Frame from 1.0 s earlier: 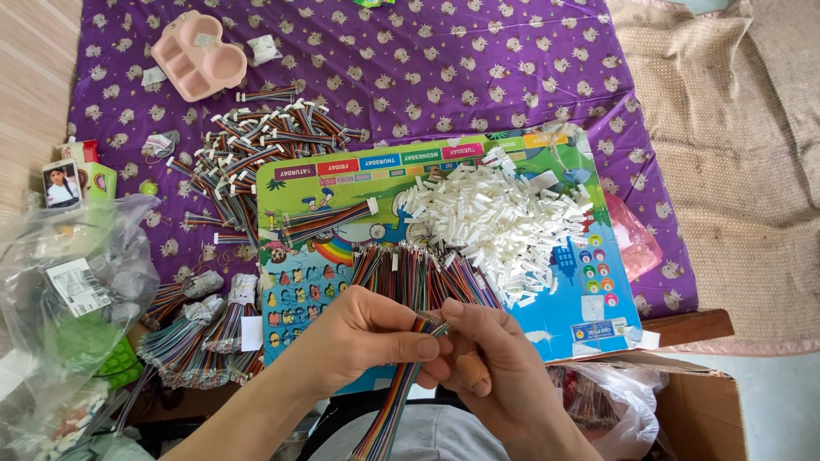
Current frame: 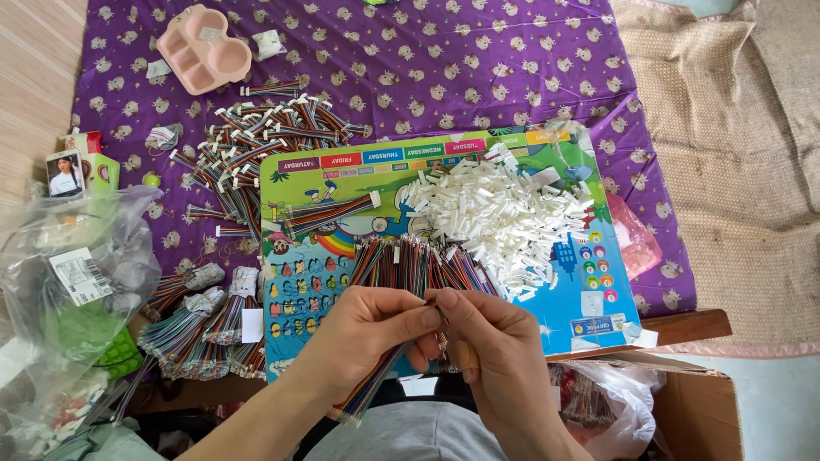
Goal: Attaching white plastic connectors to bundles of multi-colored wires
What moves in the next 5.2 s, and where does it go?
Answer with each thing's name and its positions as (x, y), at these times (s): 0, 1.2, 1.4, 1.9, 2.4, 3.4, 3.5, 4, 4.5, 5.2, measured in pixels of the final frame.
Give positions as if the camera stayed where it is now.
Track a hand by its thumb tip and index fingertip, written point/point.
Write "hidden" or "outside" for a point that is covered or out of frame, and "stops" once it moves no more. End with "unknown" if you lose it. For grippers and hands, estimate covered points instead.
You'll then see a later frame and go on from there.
multi-colored ribbon wire bundle: (383, 364) (361, 404) (351, 410) (350, 411) (348, 406) (359, 386) (360, 385) (365, 392) (366, 405) (361, 409)
white plastic connector: (441, 343) (424, 368) (438, 381) (443, 391) (441, 389) hidden hidden (456, 376) (458, 380) (450, 382)
left hand: (438, 315)/(443, 332) (427, 400)/(427, 414) (424, 395)/(422, 413) (424, 409)/(414, 424) (421, 407)/(404, 420) (436, 362)/(435, 384) (436, 361)/(428, 387) (435, 365)/(429, 390) (433, 374)/(444, 386) (429, 379)/(437, 394)
right hand: (447, 295)/(426, 296) (431, 384)/(412, 349) (439, 386)/(433, 376) (445, 393)/(432, 385) (445, 387)/(430, 374) (441, 354)/(437, 373) (441, 357)/(439, 373) (453, 354)/(437, 369) (453, 349)/(437, 371) (453, 374)/(439, 353)

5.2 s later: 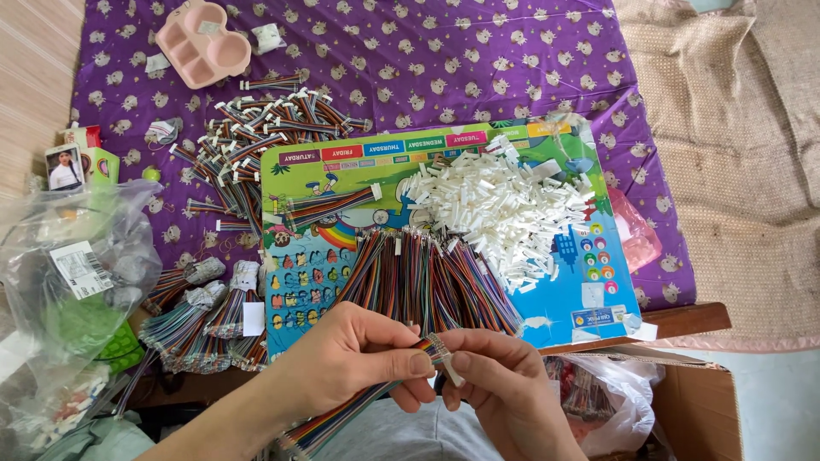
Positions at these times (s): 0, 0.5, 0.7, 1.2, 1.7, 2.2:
multi-colored ribbon wire bundle: (364, 394) (352, 399) (352, 398) (351, 392) (350, 384) (350, 381)
left hand: (432, 364)/(439, 379) (426, 386)/(420, 403) (430, 391)/(423, 405) (430, 391)/(417, 406) (428, 382)/(415, 397) (430, 376)/(418, 393)
right hand: (455, 361)/(441, 341) (456, 361)/(436, 349) (454, 369)/(433, 361) (455, 369)/(430, 357) stops

